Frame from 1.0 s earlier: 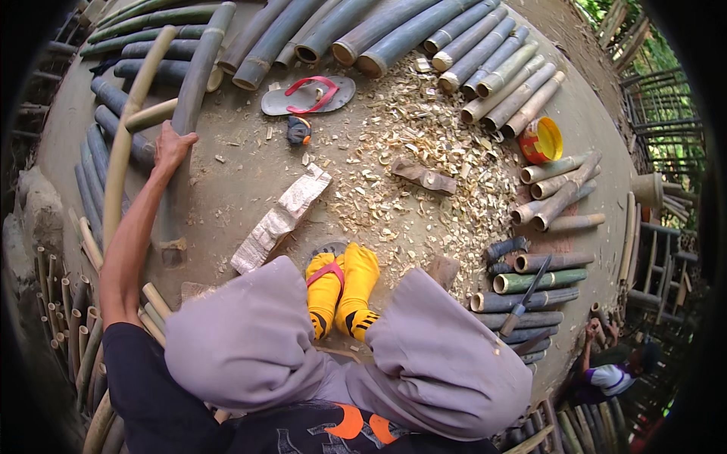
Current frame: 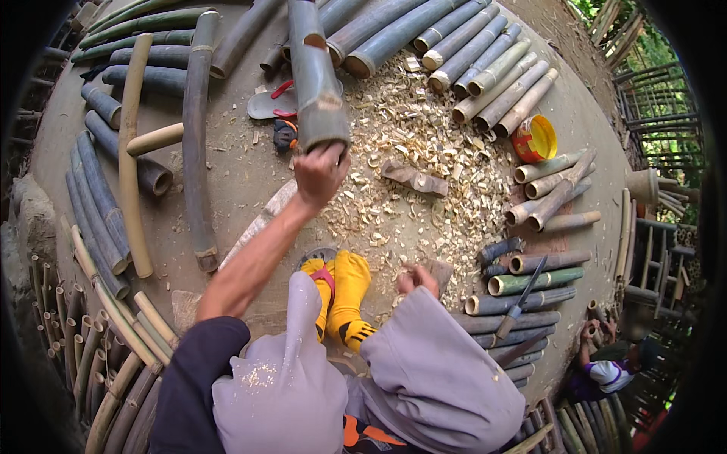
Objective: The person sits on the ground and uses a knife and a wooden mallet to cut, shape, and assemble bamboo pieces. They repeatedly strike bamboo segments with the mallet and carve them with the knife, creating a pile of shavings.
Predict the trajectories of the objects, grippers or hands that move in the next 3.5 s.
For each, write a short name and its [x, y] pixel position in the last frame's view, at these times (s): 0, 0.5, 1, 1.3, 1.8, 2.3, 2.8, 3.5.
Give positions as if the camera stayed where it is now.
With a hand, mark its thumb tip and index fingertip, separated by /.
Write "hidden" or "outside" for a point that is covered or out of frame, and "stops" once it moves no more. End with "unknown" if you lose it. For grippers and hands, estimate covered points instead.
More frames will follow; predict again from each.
dark bamboo tube with two round holes: [315, 70] [319, 143] [347, 216] [385, 178] [437, 204] [430, 206] [431, 242] [431, 242]
H-shaped frame of dark and tan bamboo poles: [156, 138] [156, 138] [156, 138] [156, 138] [156, 138] [154, 144] [148, 146] [496, 284]
left hand: [339, 151]/[332, 150] [315, 281]/[318, 270] [318, 159]/[346, 149] [363, 206]/[404, 162] [416, 214]/[405, 186] [206, 165]/[173, 148] [200, 203]/[182, 180] [354, 282]/[387, 254]
right hand: [395, 278]/[399, 264] [346, 239]/[360, 199] [446, 321]/[467, 272] [403, 307]/[434, 279] [428, 284]/[453, 261] [432, 272]/[449, 255] [416, 293]/[429, 273] [499, 278]/[469, 246]

